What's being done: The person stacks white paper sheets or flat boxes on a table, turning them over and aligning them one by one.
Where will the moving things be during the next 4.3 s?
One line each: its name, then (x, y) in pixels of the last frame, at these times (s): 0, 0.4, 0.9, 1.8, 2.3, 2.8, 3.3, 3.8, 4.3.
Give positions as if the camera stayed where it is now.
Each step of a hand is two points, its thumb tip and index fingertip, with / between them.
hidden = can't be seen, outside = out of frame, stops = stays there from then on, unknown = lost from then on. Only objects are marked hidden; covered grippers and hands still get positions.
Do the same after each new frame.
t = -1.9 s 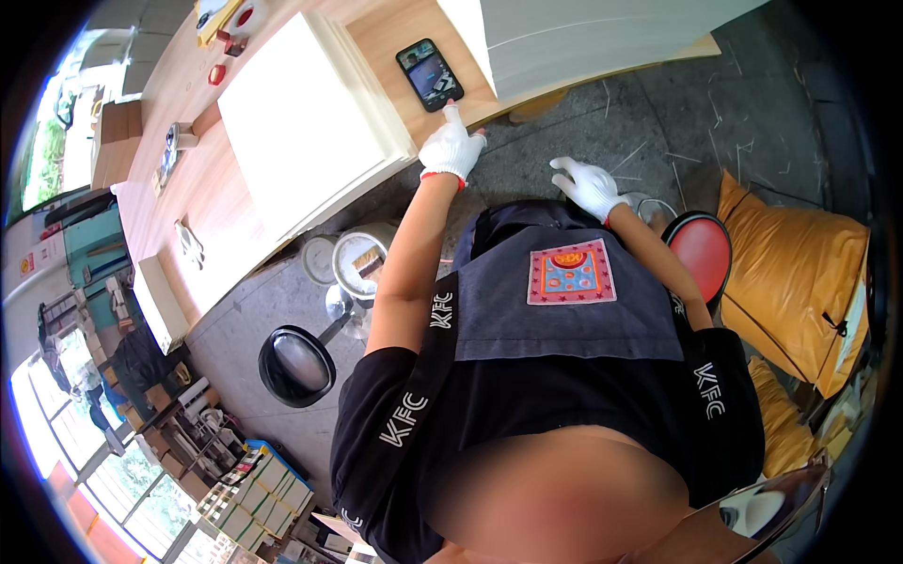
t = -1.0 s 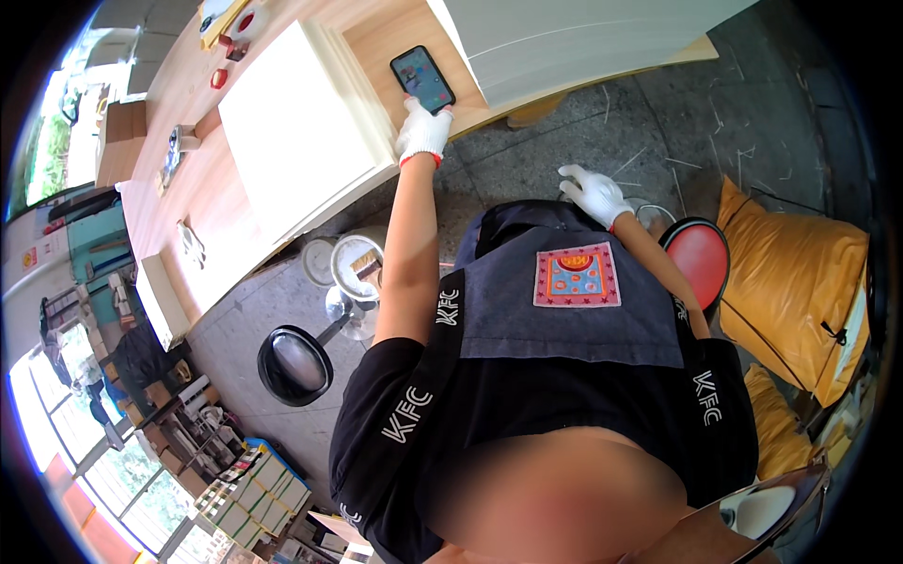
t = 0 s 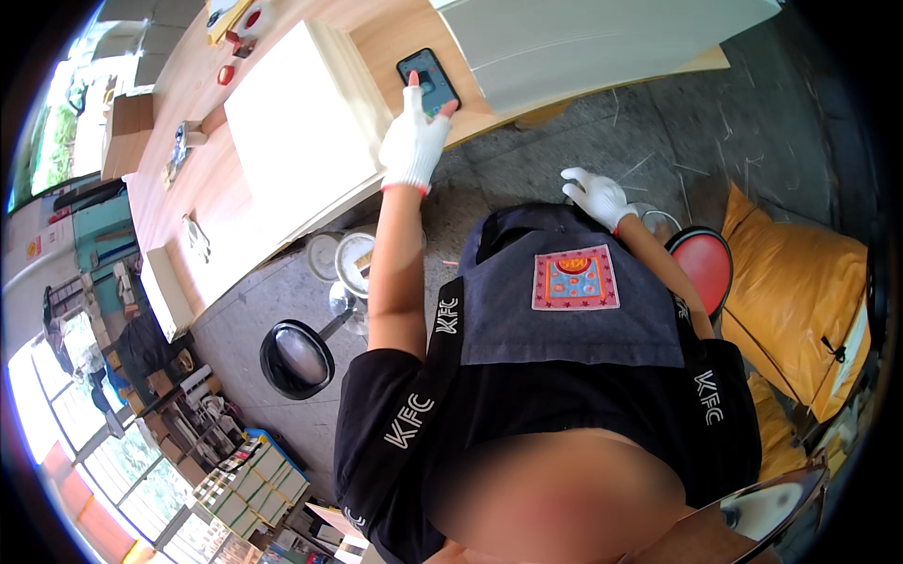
bundle of white paper sheets: (463, 41) (463, 41) (463, 41) (463, 41) (463, 41) (463, 41) (463, 41) (463, 41) outside
left hand: (448, 109)/(414, 87) (302, 241)/(262, 206) (296, 227)/(282, 205) (301, 221)/(289, 201) (300, 224)/(289, 206) (289, 236)/(284, 209) (290, 225)/(269, 200) outside unknown
right hand: (567, 187)/(567, 174) (426, 174)/(411, 145) (386, 166)/(387, 141) (392, 163)/(384, 142) (391, 168)/(389, 149) (390, 168)/(384, 149) (422, 188)/(390, 166) unknown

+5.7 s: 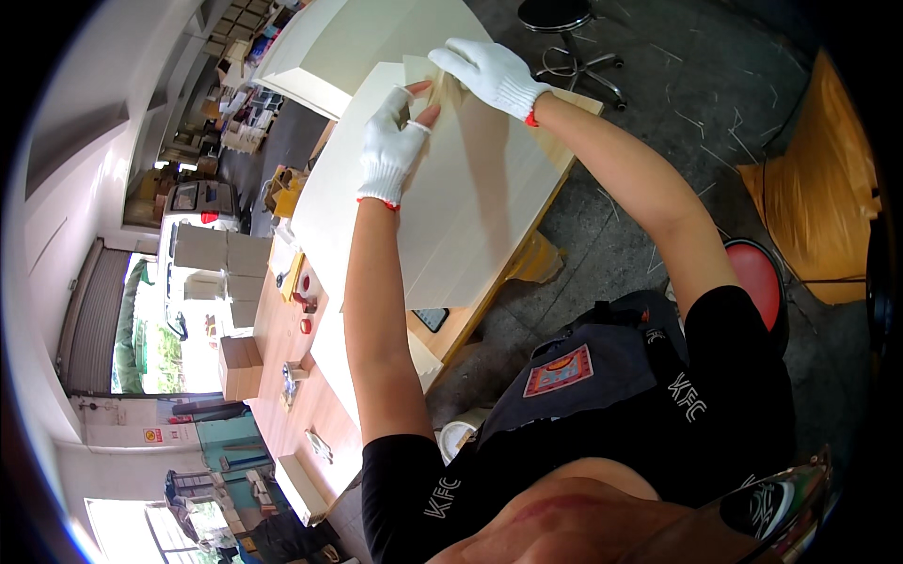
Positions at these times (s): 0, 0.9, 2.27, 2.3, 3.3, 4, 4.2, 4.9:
left hand: (437, 111)/(430, 91) (425, 102)/(423, 88) (434, 109)/(428, 92) (436, 112)/(431, 95) (425, 102)/(424, 88) (417, 99)/(426, 83) (420, 100)/(430, 91) (445, 116)/(435, 93)
right hand: (437, 55)/(454, 62) (437, 58)/(459, 63) (437, 62)/(460, 67) (437, 62)/(460, 67) (437, 63)/(461, 67) (460, 80)/(480, 67) (436, 72)/(453, 68) (440, 61)/(451, 60)

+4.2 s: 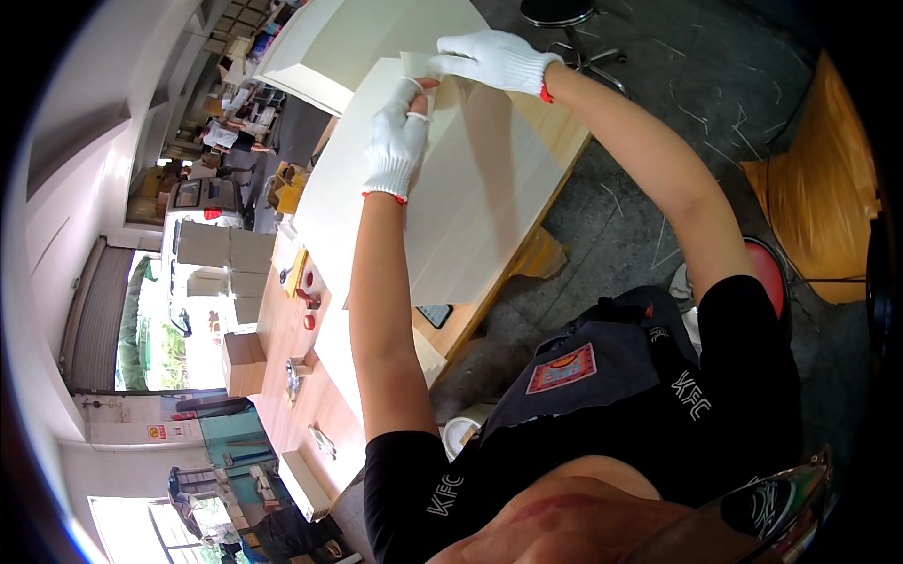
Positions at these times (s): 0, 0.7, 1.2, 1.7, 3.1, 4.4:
left hand: (422, 95)/(431, 86) (446, 110)/(436, 88) (432, 98)/(433, 82) (435, 95)/(429, 76) (440, 102)/(432, 82) (426, 97)/(433, 86)

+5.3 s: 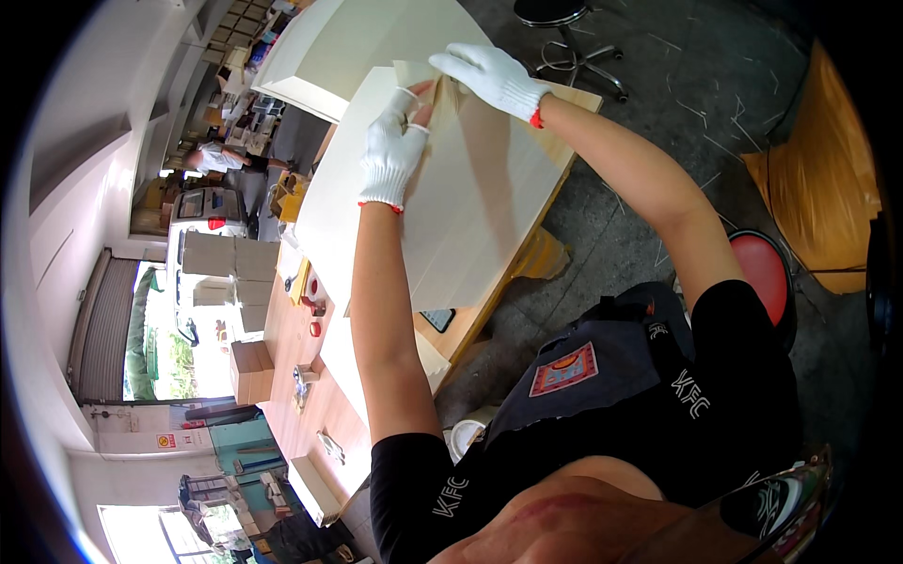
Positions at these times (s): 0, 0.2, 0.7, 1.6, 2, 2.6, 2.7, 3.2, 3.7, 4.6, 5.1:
left hand: (428, 105)/(423, 86) (426, 105)/(425, 88) (428, 105)/(425, 86) (436, 113)/(430, 98) (428, 106)/(426, 91) (441, 115)/(429, 100) (440, 115)/(429, 100) (430, 110)/(428, 95) (434, 110)/(431, 93) (442, 116)/(430, 97) (435, 128)/(440, 86)

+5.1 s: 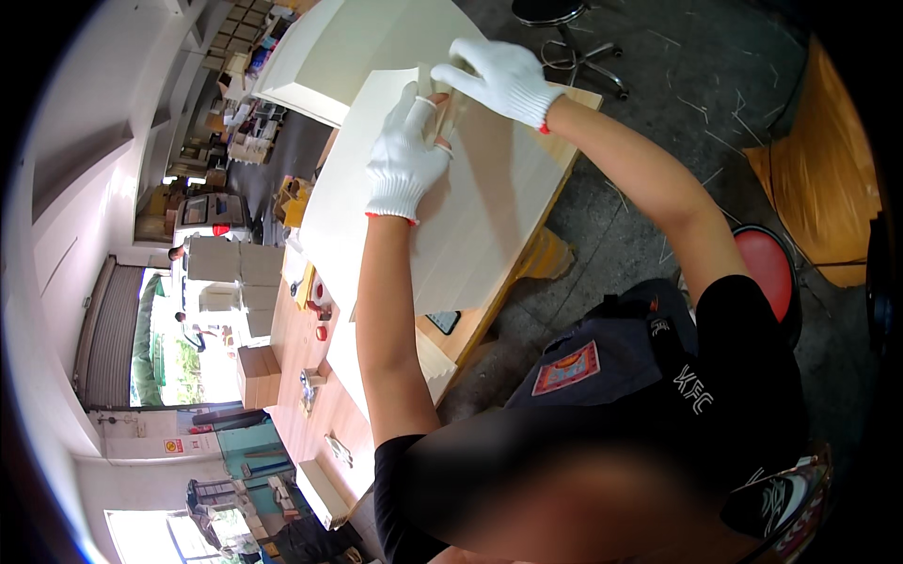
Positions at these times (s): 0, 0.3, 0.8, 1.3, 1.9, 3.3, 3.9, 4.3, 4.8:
bundle of white paper sheets: (350, 169) (350, 183) (307, 273) (267, 315) (281, 353) (389, 364) (390, 366) (394, 368) (381, 363)
left hand: (434, 133)/(438, 91) (428, 152)/(401, 106) (188, 247)/(185, 236) (232, 376)/(224, 352) (253, 417)/(243, 395) (404, 424)/(386, 414) (397, 435)/(390, 420) (401, 429)/(391, 421) (395, 433)/(377, 423)
right hand: (443, 70)/(460, 61) (455, 165)/(432, 130) (449, 183)/(421, 134) (383, 310)/(350, 274) (352, 360)/(305, 323) (437, 369)/(431, 345) (435, 372)/(437, 356) (437, 370)/(434, 358) (444, 376)/(436, 359)

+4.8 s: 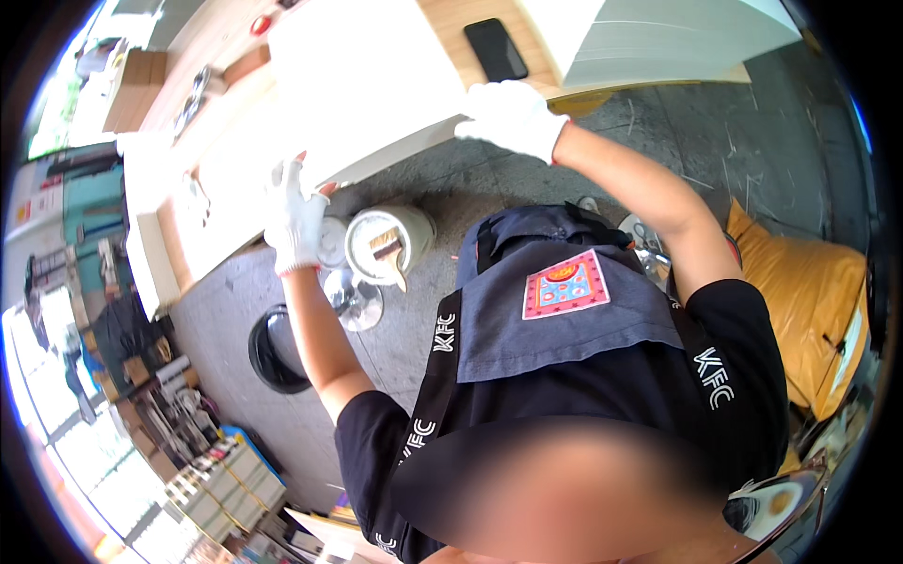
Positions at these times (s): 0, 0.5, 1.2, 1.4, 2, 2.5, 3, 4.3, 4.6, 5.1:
bundle of white paper sheets: (364, 78) (364, 78) (364, 78) (364, 78) (364, 78) (364, 78) (357, 72) (361, 60) stops
left hand: (327, 181)/(306, 156) (521, 91)/(490, 68) (512, 84)/(475, 63) (526, 97)/(493, 66) (428, 168)/(418, 137) (321, 194)/(306, 163) (316, 185)/(305, 165) (528, 136)/(507, 101) (525, 115)/(496, 81) (511, 72)/(464, 58)
right hand: (465, 130)/(461, 104) (594, 174)/(591, 146) (608, 166)/(602, 144) (604, 169)/(599, 146) (568, 180)/(563, 160) (508, 141)/(498, 106) (446, 123)/(430, 90) (584, 163)/(577, 139) (614, 171)/(609, 151) (622, 171)/(618, 151)

